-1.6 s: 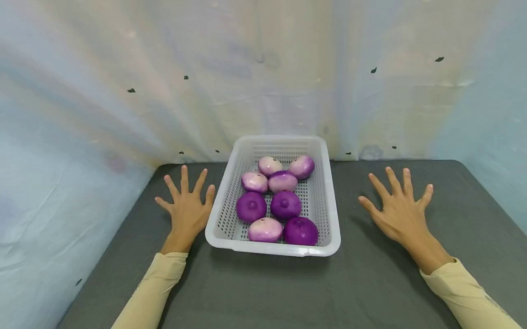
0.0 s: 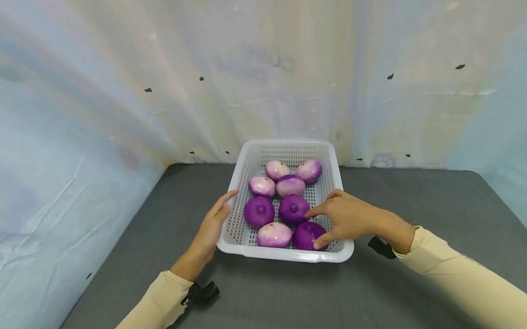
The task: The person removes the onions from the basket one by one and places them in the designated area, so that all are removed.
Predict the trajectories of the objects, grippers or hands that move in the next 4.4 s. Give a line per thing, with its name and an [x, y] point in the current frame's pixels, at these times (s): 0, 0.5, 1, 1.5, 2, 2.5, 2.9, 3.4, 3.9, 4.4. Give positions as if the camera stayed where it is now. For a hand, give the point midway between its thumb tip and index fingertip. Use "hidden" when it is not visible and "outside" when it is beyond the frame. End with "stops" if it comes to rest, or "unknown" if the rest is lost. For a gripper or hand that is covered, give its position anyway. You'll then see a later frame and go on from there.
dark purple onion: [310, 237] [309, 236] [315, 211] [348, 200] [362, 187] [367, 185] [368, 188] [366, 192] stops
right hand: [307, 234] [305, 238] [312, 212] [347, 200] [362, 186] [366, 184] [365, 187] [363, 191] stops

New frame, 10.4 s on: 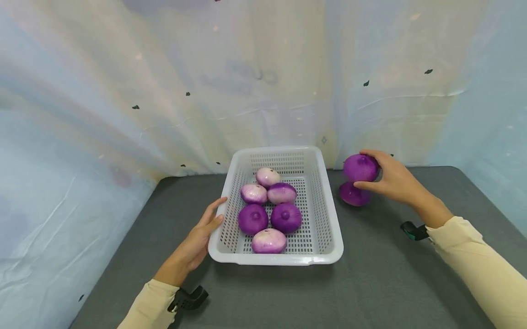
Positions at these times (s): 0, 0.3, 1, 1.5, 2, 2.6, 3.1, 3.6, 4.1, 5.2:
purple onion with pale base: hidden [383, 169] [389, 181] [389, 185] [387, 191] stops

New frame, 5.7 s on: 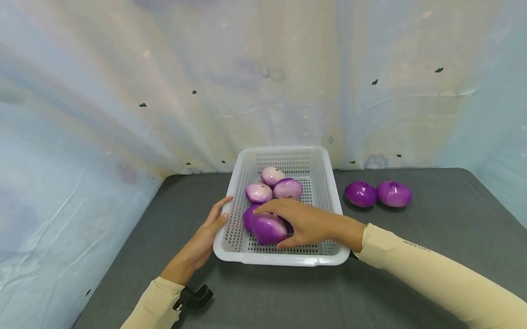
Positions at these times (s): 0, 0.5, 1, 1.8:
purple onion with pale base: [270, 228] [270, 222] [274, 221] [269, 217]
right hand: [262, 234] [265, 228] [263, 226] [264, 219]

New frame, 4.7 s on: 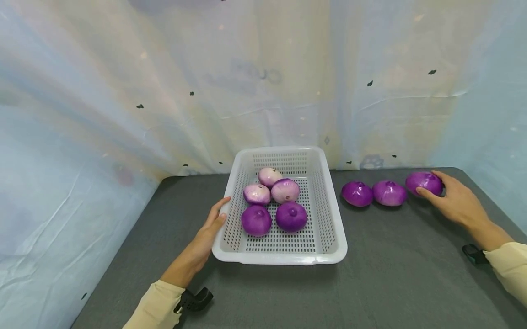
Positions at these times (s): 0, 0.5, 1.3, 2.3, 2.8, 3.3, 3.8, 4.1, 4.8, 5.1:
right hand: [424, 181] [419, 187] [421, 189] [418, 187] [406, 178] [341, 199] [302, 207] [285, 213] [288, 222] [290, 225]

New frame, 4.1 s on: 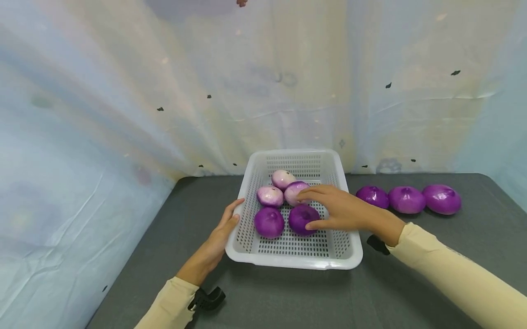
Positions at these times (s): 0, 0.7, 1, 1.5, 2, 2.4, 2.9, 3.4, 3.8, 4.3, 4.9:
dark purple onion: [304, 219] [305, 221] [306, 223] [305, 221] [312, 202] [338, 194] [364, 202] [376, 201] [390, 199] [414, 197] [449, 189]
right hand: [298, 215] [300, 225] [302, 228] [298, 225] [306, 206] [333, 196] [361, 203] [373, 203] [386, 200] [410, 197] [447, 186]

